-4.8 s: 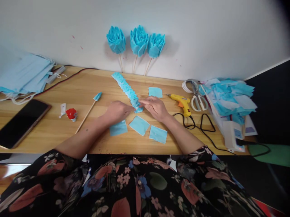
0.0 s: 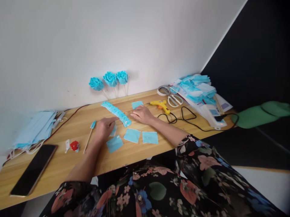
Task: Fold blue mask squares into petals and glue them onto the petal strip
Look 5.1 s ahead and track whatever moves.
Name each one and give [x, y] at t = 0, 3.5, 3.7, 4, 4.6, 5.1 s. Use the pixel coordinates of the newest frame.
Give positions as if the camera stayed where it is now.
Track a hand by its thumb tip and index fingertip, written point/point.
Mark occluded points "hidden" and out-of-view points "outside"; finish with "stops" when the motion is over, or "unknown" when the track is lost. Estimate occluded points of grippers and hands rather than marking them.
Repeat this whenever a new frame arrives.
blue mask square: [140, 111] [140, 111] [139, 114] [139, 119] [136, 119] [136, 119]
right hand: [130, 115]/[135, 118] [133, 120]/[130, 116] [131, 118]/[132, 120] [135, 116]/[135, 117] [133, 118]/[128, 116] [128, 115]/[129, 118]

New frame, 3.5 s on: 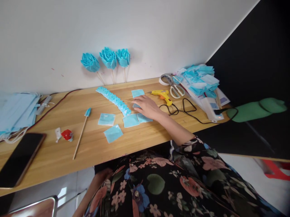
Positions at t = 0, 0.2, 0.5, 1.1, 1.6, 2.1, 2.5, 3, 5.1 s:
blue mask square: [136, 106] [138, 107] [140, 108] [137, 107] [137, 108] [149, 99] [147, 100] [141, 96] [143, 104]
right hand: [134, 109]/[130, 104] [132, 106]/[132, 109] [136, 104]/[136, 106] [133, 106]/[128, 104] [129, 103]/[130, 106] [157, 73]/[155, 78] [151, 74]/[150, 82] [194, 64]/[189, 61] [142, 132]/[137, 127]

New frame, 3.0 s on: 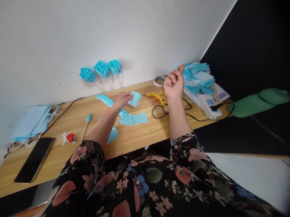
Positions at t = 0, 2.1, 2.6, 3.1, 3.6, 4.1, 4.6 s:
blue mask square: [135, 99] [137, 105] stops
right hand: [179, 65]/[174, 62] [136, 133]/[132, 128] [140, 111]/[136, 108] [139, 119]/[133, 115] [144, 119]/[138, 114] [149, 113]/[144, 108] [144, 118]/[144, 118]

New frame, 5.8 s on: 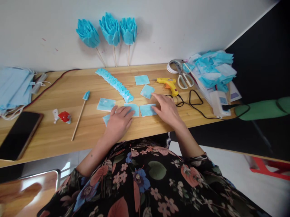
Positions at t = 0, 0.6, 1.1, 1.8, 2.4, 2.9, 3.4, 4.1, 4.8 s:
blue mask square: [132, 110] [131, 111] [131, 112] [129, 111] [141, 95] [141, 109] [144, 91] [129, 72] [129, 72]
left hand: [131, 117]/[133, 113] [131, 119]/[134, 114] [131, 121]/[135, 115] [116, 123]/[121, 119] [115, 105]/[121, 101] [122, 98]/[128, 100] [125, 99]/[127, 103] [120, 98]/[125, 101] [95, 120]/[101, 116]
right hand: [154, 106]/[151, 95] [153, 103]/[147, 98] [135, 104]/[136, 104] [134, 103]/[136, 106] [143, 88]/[145, 92] [144, 109]/[141, 112] [152, 82]/[145, 79] [140, 65]/[135, 66] [160, 114]/[156, 113]

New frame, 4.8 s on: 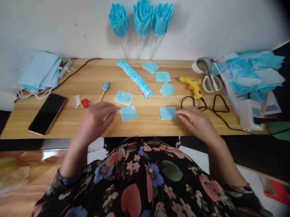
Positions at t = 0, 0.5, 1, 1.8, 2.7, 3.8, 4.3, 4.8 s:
blue mask square with white back: [163, 77] [163, 77] [163, 77] [163, 77] [163, 77] [163, 76] [157, 73] [143, 84]
blue mask square: [167, 90] [167, 90] [167, 90] [170, 95] [175, 97] stops
blue mask square: [168, 113] [160, 111] stops
blue mask square: [128, 113] [139, 111] [142, 107] stops
left hand: [116, 111]/[121, 109] [134, 123]/[138, 120] [133, 116]/[138, 112] [120, 104]/[124, 98] [135, 117]/[141, 115] [139, 79]/[145, 77] [151, 79]/[153, 71] [143, 74]/[149, 74]
right hand: [180, 116]/[175, 114] [164, 115]/[160, 114] [176, 109]/[168, 101] [176, 99]/[169, 97] [175, 107]/[165, 103] [169, 72]/[167, 73] [157, 76]/[153, 70] [158, 79]/[151, 70]

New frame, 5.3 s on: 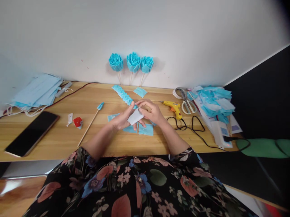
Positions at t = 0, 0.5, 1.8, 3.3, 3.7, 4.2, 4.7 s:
blue mask square with white back: [135, 116] [139, 105] [132, 104] [135, 103] [135, 102] stops
left hand: [135, 100]/[148, 113] [140, 108]/[139, 107] [132, 99]/[130, 102] [140, 108]/[138, 98] [134, 107]/[133, 95] [132, 100]/[129, 89] [137, 104]/[136, 109]
right hand: [140, 109]/[138, 108] [146, 101]/[144, 100] [148, 100]/[146, 93] [141, 106]/[143, 99] [142, 105]/[143, 94] [141, 107]/[140, 96] [141, 106]/[139, 97]

